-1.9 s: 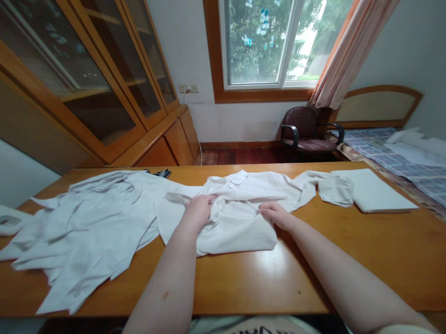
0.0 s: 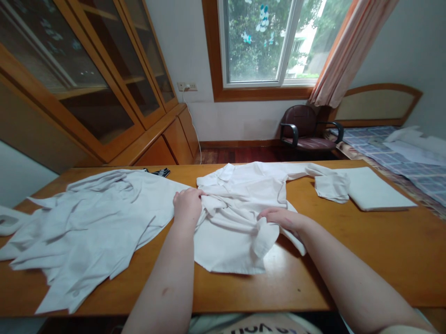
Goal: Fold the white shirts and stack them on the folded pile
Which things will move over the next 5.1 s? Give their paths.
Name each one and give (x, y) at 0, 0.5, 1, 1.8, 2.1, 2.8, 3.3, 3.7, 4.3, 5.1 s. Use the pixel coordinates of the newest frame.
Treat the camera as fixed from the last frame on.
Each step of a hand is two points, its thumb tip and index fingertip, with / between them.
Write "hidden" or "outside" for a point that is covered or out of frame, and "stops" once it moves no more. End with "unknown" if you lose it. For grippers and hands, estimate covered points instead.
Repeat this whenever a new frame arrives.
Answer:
white long-sleeved collared shirt: (242, 210) (243, 221) (245, 220) (245, 225) stops
left hand: (198, 198)/(205, 198) (214, 204)/(213, 198) (223, 201)/(224, 193) (217, 201)/(211, 186) (216, 202)/(208, 195) (205, 193)/(193, 188) (223, 203)/(217, 197) (225, 206)/(219, 194) (191, 197)/(187, 198) (192, 192)/(191, 189)
right hand: (265, 223)/(261, 224) (261, 207)/(259, 193) (264, 203)/(266, 190) (265, 199)/(274, 205) (265, 201)/(271, 200) (263, 206)/(268, 192) (266, 198)/(271, 187) (263, 202)/(264, 193) stops

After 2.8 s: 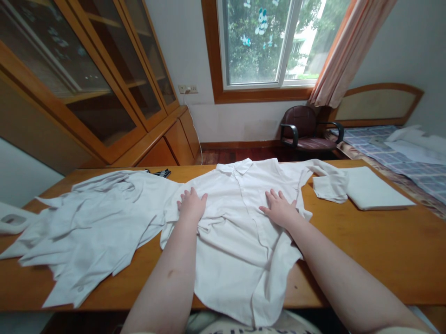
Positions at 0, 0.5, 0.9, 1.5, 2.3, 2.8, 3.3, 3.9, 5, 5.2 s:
left hand: (204, 193)/(193, 188) (222, 203)/(217, 196) (224, 206)/(219, 194) (191, 197)/(187, 198) (192, 192)/(191, 189) (204, 194)/(202, 183) (194, 184)/(184, 189) (213, 191)/(203, 176) (229, 207)/(229, 194) (227, 207)/(227, 193)

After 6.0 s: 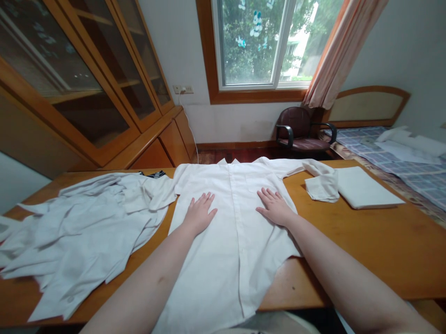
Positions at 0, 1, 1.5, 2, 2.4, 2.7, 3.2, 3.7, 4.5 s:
right hand: (257, 208)/(258, 192) (299, 238)/(291, 236) (310, 234)/(318, 238) (247, 193)/(252, 181) (248, 200)/(253, 186) (249, 204)/(254, 189) (251, 211)/(257, 194) (251, 212)/(257, 195) (247, 202)/(255, 193)

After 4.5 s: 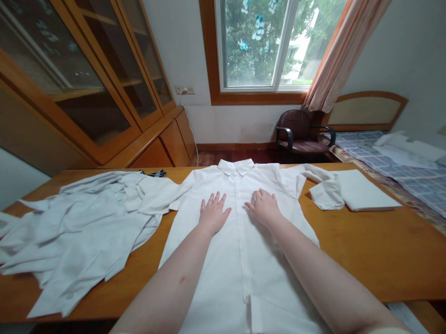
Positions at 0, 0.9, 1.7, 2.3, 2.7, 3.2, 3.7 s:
left hand: (230, 208)/(225, 195) (167, 190)/(156, 191) (211, 197)/(217, 192) (201, 196)/(205, 188) (214, 197)/(220, 194) (199, 196)/(191, 191) (209, 203)/(205, 193)
right hand: (247, 202)/(255, 193) (245, 208)/(249, 193) (245, 208)/(248, 193) (245, 208)/(249, 193) (244, 208)/(243, 188) (240, 223)/(234, 206) (235, 225)/(233, 207)

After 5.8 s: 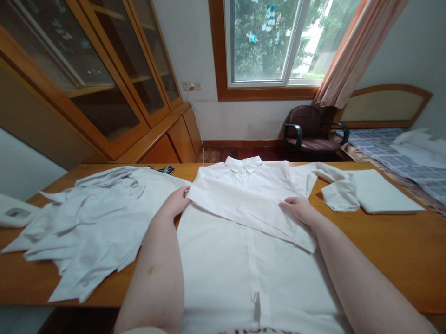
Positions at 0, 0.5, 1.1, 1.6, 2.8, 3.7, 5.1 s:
left hand: (190, 201)/(193, 191) (186, 196)/(188, 194) (189, 195)/(188, 191) (191, 189)/(190, 193) (213, 192)/(202, 183) (219, 177)/(205, 170) unknown
right hand: (280, 205)/(286, 212) (280, 207)/(285, 214) (284, 212)/(289, 216) (283, 208)/(289, 213) (280, 211)/(288, 217) (281, 211)/(288, 217) (281, 239)/(269, 203)

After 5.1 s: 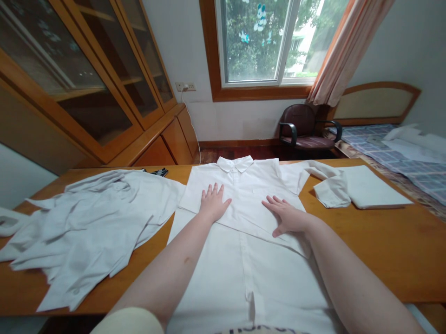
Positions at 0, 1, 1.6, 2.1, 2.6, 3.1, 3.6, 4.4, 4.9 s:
right hand: (275, 238)/(263, 202) (319, 196)/(321, 192) (268, 224)/(259, 217) (291, 190)/(291, 187) (296, 189)/(299, 185) (301, 186)/(304, 181) (300, 190)/(297, 188) (284, 170)/(282, 175) unknown

